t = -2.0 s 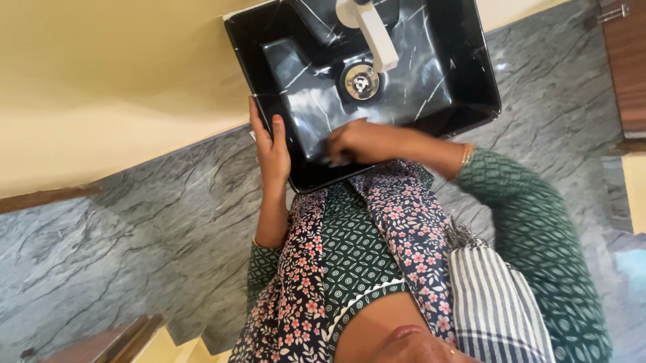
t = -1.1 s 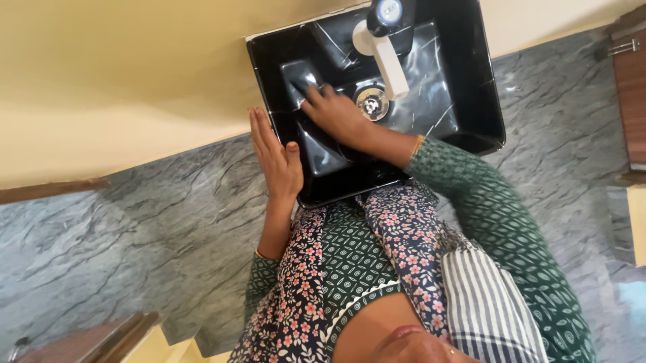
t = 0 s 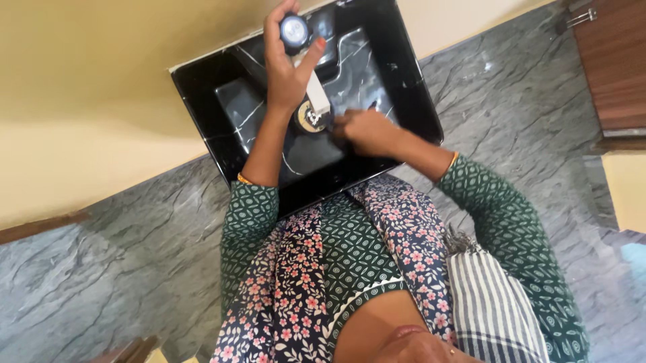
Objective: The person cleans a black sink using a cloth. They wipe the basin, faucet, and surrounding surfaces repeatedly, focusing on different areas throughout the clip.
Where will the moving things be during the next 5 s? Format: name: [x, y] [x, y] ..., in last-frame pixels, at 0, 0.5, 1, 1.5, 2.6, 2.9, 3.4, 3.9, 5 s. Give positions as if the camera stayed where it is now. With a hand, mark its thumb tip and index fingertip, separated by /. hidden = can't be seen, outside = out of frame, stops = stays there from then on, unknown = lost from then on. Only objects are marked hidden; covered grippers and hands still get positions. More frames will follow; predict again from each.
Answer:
dark blue cloth: [339, 133] [324, 14] [348, 12] [296, 21] [327, 51] [327, 49] [333, 32] [324, 35] [286, 20]
left hand: [318, 42]/[294, 11] [333, 54]/[310, 14] [342, 57]/[313, 18] [328, 56]/[305, 20] [287, 40]/[303, 19] [290, 39]/[302, 19] [290, 40]/[301, 21] [290, 39]/[299, 20] [271, 30]/[268, 25]
right hand: [351, 142]/[339, 139] [324, 45]/[318, 21] [349, 25]/outside [308, 48]/[300, 26] [328, 77]/[324, 66] [318, 71]/[329, 55] [324, 55]/[342, 37] [326, 49]/[343, 35] [320, 57]/[311, 33]

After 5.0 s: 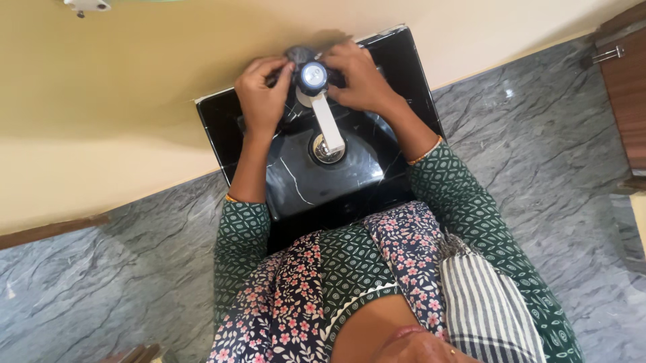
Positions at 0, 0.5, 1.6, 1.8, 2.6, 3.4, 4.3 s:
dark blue cloth: [300, 56] [294, 78] [317, 63] [329, 63] [290, 77] [293, 97] [298, 94]
left hand: [286, 65]/[284, 60] [283, 90]/[281, 70] [284, 91]/[293, 73] [295, 86]/[300, 74] [264, 91]/[271, 79] [285, 107]/[289, 95] [283, 102]/[288, 87]
right hand: [330, 90]/[322, 68] [331, 82]/[308, 55] [343, 70]/[331, 60] [354, 66]/[340, 55] [335, 80]/[331, 75] [338, 73]/[327, 60] [335, 82]/[336, 78]

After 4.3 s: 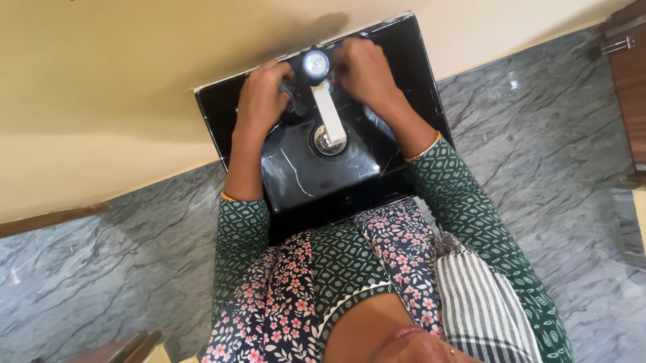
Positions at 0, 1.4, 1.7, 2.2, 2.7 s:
dark blue cloth: [299, 85] [351, 52] [401, 48] [362, 73] [367, 150]
left hand: [283, 93]/[288, 78] [290, 79]/[285, 56] [292, 73]/[287, 56] [297, 70]/[296, 60] [300, 71]/[300, 61]
right hand: [337, 71]/[338, 67] [376, 62]/[385, 50] [403, 27]/[402, 21] [358, 92]/[368, 74] [380, 149]/[378, 147]

